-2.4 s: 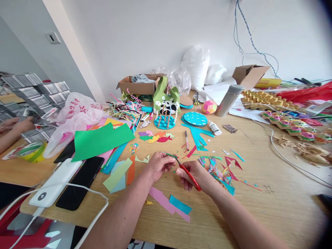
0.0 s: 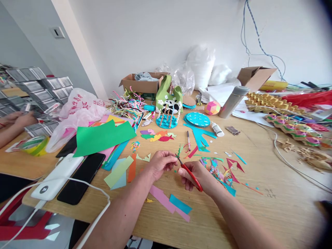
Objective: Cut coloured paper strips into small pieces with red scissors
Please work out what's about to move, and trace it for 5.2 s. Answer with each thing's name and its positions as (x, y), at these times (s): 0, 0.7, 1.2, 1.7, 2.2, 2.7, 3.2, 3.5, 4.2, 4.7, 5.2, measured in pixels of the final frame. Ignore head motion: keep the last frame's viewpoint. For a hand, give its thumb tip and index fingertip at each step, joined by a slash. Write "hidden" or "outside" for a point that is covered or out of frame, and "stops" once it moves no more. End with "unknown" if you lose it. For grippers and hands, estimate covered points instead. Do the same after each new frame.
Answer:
small green paper strip: (179, 151) (179, 151) (181, 153) (181, 155) (180, 157) (177, 158) stops

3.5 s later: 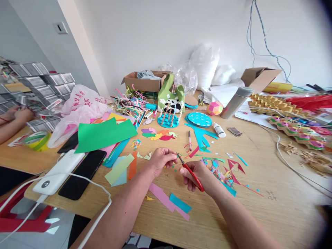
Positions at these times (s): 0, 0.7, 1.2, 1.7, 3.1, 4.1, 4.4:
right hand: (176, 171)/(186, 177) (176, 169)/(185, 177) (177, 169)/(184, 176) (177, 170)/(184, 177) (177, 169)/(185, 176) (178, 165)/(187, 174) (179, 163)/(186, 157)

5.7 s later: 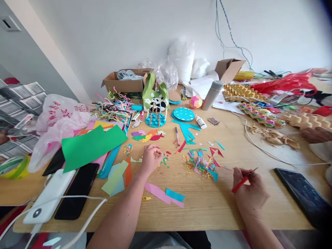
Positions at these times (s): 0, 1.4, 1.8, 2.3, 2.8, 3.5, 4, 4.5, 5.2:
red scissors: hidden (237, 178) (237, 178) (238, 179) (238, 178) (238, 179) (237, 177) (222, 181) (192, 201)
left hand: (160, 154)/(161, 156) (153, 165)/(162, 160) (152, 167)/(161, 165) (152, 169)/(160, 168) (156, 173)/(166, 167) (167, 174)/(170, 163) (168, 170)/(170, 158) (159, 159)/(162, 151) (160, 160)/(163, 151)

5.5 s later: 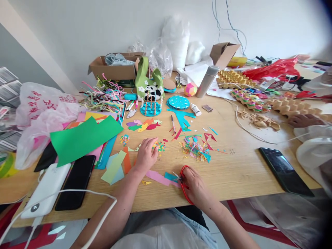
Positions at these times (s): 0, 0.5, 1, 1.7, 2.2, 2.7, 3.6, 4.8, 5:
red scissors: (184, 183) (187, 172) (180, 145) (176, 152) (172, 157) stops
short blue paper strip: (172, 178) (173, 160) (163, 147) (151, 142) (155, 145) stops
left hand: (156, 147)/(159, 139) (170, 155)/(169, 151) (160, 145)/(160, 147) (155, 143)/(154, 143) (159, 146)/(158, 146) (160, 146)/(160, 147) stops
right hand: (185, 181)/(185, 184) (180, 163)/(182, 166) (167, 148)/(172, 147) unknown

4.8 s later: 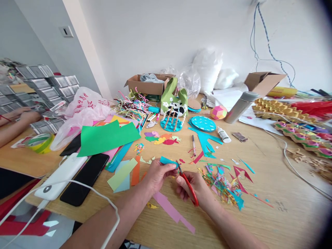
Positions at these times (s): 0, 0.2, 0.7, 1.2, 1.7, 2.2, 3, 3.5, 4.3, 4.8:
short blue paper strip: (169, 162) (168, 162) (168, 160) (168, 160) (169, 159) (171, 158) (173, 158) (175, 158) (178, 159) (180, 161)

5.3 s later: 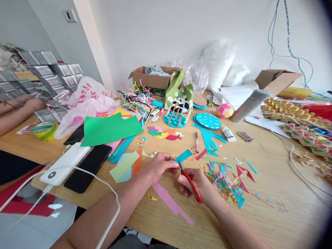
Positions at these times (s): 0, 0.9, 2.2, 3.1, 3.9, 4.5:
red scissors: (190, 181) (190, 181) (190, 181) (191, 181) (197, 181) (196, 182)
short blue paper strip: (183, 156) (186, 160) (188, 167) (186, 168) (182, 161) (185, 168)
left hand: (180, 165)/(178, 166) (179, 166)/(178, 165) (180, 165)/(178, 165) (179, 164)/(177, 164) (176, 159)/(174, 160) (180, 166)/(178, 167)
right hand: (175, 179)/(182, 186) (176, 181)/(183, 187) (176, 180)/(182, 184) (176, 180)/(182, 186) (186, 182)/(191, 191) (183, 184)/(187, 192)

